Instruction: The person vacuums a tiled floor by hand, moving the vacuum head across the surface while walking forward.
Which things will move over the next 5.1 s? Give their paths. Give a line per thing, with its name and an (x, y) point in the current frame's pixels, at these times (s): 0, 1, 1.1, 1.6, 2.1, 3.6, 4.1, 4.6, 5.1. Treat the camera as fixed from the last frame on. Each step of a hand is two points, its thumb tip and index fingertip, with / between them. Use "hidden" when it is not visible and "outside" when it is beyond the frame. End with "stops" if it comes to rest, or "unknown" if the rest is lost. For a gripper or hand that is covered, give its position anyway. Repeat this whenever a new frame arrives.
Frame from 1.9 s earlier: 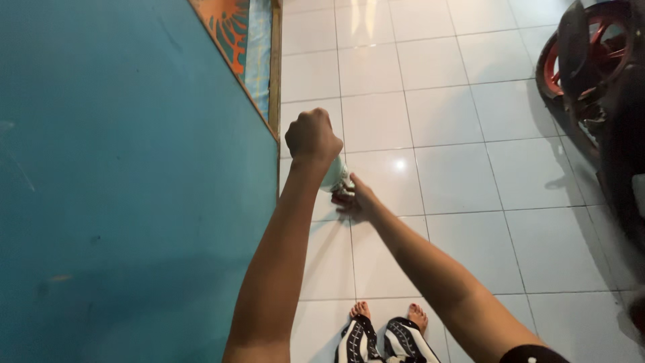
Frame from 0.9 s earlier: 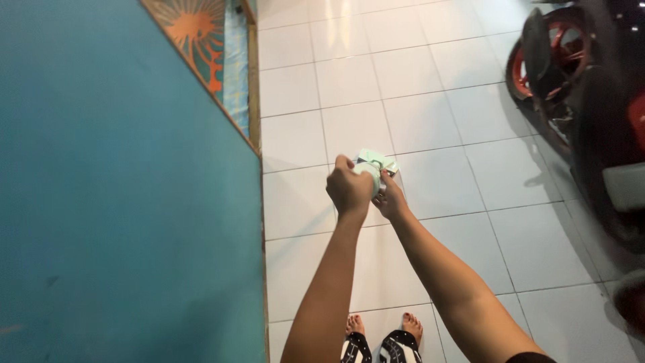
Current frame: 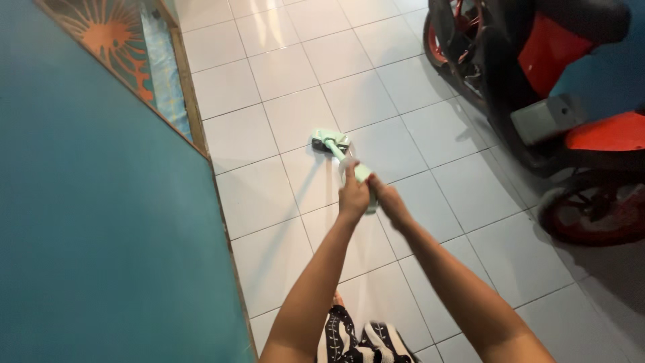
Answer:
mint green stick vacuum cleaner: (355, 169) (353, 214) (354, 207) (361, 192) (355, 198) (364, 189) (362, 178) (381, 141) (397, 132)
left hand: (365, 179)/(356, 160) (342, 250)/(345, 250) (341, 249)/(343, 253) (370, 219)/(383, 223) (382, 231)/(391, 238) (368, 194)/(348, 205) (353, 194)/(355, 201) (342, 181)/(343, 183) (363, 137)/(360, 142)
right hand: (374, 176)/(363, 191) (367, 233)/(364, 239) (374, 223)/(370, 229) (391, 202)/(385, 210) (362, 227)/(368, 227) (400, 215)/(400, 217) (399, 195)/(401, 192) (432, 136)/(426, 141) (450, 106)/(450, 111)

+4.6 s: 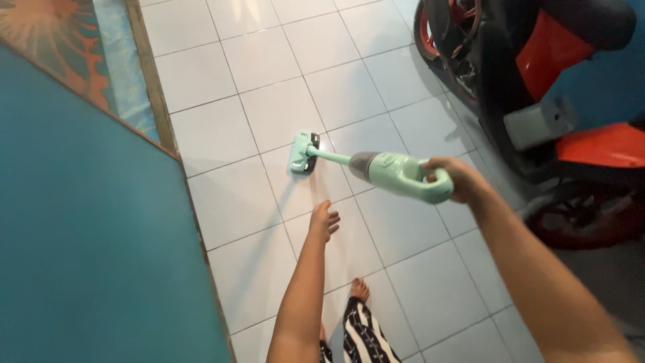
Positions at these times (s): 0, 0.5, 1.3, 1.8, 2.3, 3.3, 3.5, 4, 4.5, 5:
mint green stick vacuum cleaner: (373, 167) (386, 151) (382, 160) (378, 169) (342, 191) (325, 163) (318, 163) (321, 185) (325, 180) (315, 172)
left hand: (328, 201)/(327, 202) (348, 151)/(344, 154) (358, 149)/(353, 151) (360, 157)/(352, 156) (332, 171)/(325, 178) (306, 151)/(309, 165) (295, 148)/(298, 153) (324, 212)/(329, 221) (350, 196)/(342, 195) (332, 191)/(332, 192)
right hand: (429, 165)/(422, 170) (449, 133)/(448, 137) (438, 146)/(450, 137) (421, 166)/(420, 154) (370, 195)/(374, 195) (329, 167)/(335, 170) (320, 169)/(324, 176) (332, 202)/(326, 213) (349, 187)/(339, 198) (333, 181)/(324, 195)

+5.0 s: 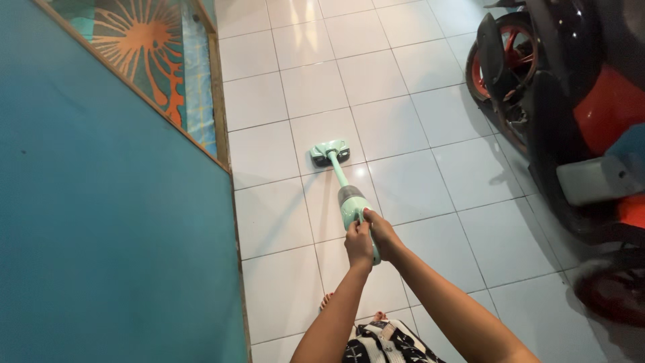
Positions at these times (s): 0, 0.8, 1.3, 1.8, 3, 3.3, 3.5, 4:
mint green stick vacuum cleaner: (352, 200) (347, 164) (347, 134) (338, 113) (318, 70) (314, 63) (313, 62) (313, 80)
left hand: (365, 220)/(365, 220) (360, 181)/(362, 182) (356, 151)/(357, 154) (338, 132)/(342, 134) (321, 82)/(329, 89) (318, 74)/(325, 81) (317, 74)/(322, 81) (309, 103)/(319, 111)
right hand: (367, 210)/(357, 221) (361, 169)/(353, 185) (356, 140)/(350, 156) (339, 120)/(335, 135) (324, 72)/(320, 89) (320, 64)/(317, 82) (316, 63)/(315, 80) (314, 95)/(313, 96)

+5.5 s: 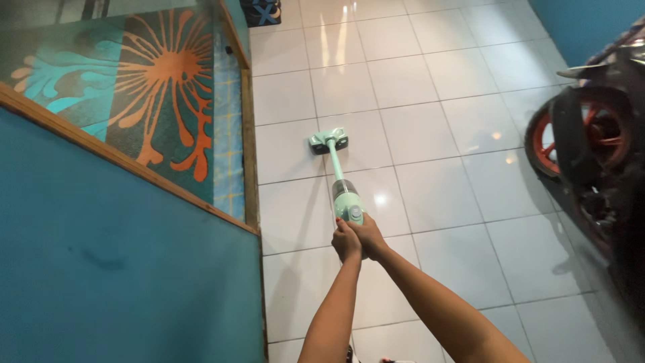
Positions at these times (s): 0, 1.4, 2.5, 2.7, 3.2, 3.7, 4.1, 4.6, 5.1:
mint green stick vacuum cleaner: (346, 195) (323, 211) (308, 234) (304, 215) (295, 177) (293, 174) (290, 206) (287, 266) (280, 265)
left hand: (338, 218)/(350, 225) (313, 236)/(327, 243) (296, 259)/(313, 261) (294, 238)/(311, 243) (287, 194)/(301, 205) (284, 196)/(298, 207) (281, 232)/(300, 240) (278, 287)/(297, 294) (267, 287)/(288, 290)
right hand: (343, 221)/(347, 219) (319, 242)/(324, 240) (304, 263)/(307, 261) (299, 242)/(303, 241) (291, 199)/(293, 199) (286, 199)/(300, 197) (284, 236)/(293, 232) (283, 295)/(289, 292) (275, 292)/(280, 288)

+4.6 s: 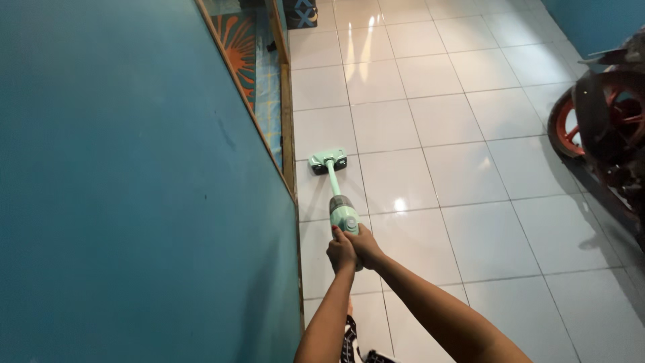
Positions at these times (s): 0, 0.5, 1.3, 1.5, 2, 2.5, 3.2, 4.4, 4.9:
mint green stick vacuum cleaner: (342, 209) (336, 206) (318, 149) (318, 140) (321, 145) (325, 189) (316, 202) (323, 129) (324, 110)
left hand: (334, 226)/(348, 239) (326, 224)/(340, 234) (307, 167)/(321, 180) (307, 159)/(321, 172) (311, 167)/(324, 182) (315, 211)/(330, 224) (303, 213)/(314, 229) (311, 143)/(321, 160) (312, 127)/(324, 142)
right hand: (341, 231)/(344, 231) (333, 228)/(336, 227) (310, 168)/(318, 171) (311, 160)/(317, 162) (315, 168)/(320, 168) (319, 213)/(323, 214) (308, 221)/(312, 221) (317, 145)/(325, 149) (318, 127)/(330, 130)

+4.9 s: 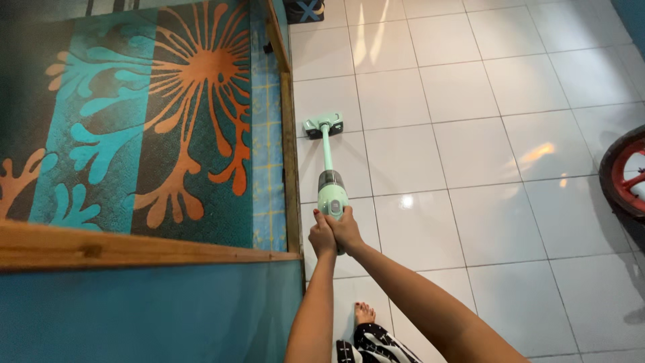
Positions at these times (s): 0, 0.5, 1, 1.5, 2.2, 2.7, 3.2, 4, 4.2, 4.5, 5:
mint green stick vacuum cleaner: (332, 186) (328, 171) (319, 141) (325, 125) (344, 173) (348, 188) (345, 167) (344, 130) (344, 129) (344, 130) (346, 174)
left hand: (316, 210)/(332, 223) (315, 196)/(329, 211) (306, 160)/(318, 180) (320, 145)/(332, 162) (338, 194)/(348, 210) (335, 201)/(346, 218) (333, 182)/(347, 202) (336, 150)/(349, 167) (336, 149)/(349, 164) (337, 155)/(351, 166) (338, 196)/(351, 210)
right hand: (325, 214)/(340, 210) (322, 201)/(338, 197) (313, 166)/(326, 163) (327, 150)/(336, 149) (344, 199)/(355, 197) (342, 210)/(354, 209) (341, 189)/(352, 190) (343, 154)/(351, 154) (343, 151)/(351, 152) (342, 155)/(349, 158) (345, 202)/(350, 202)

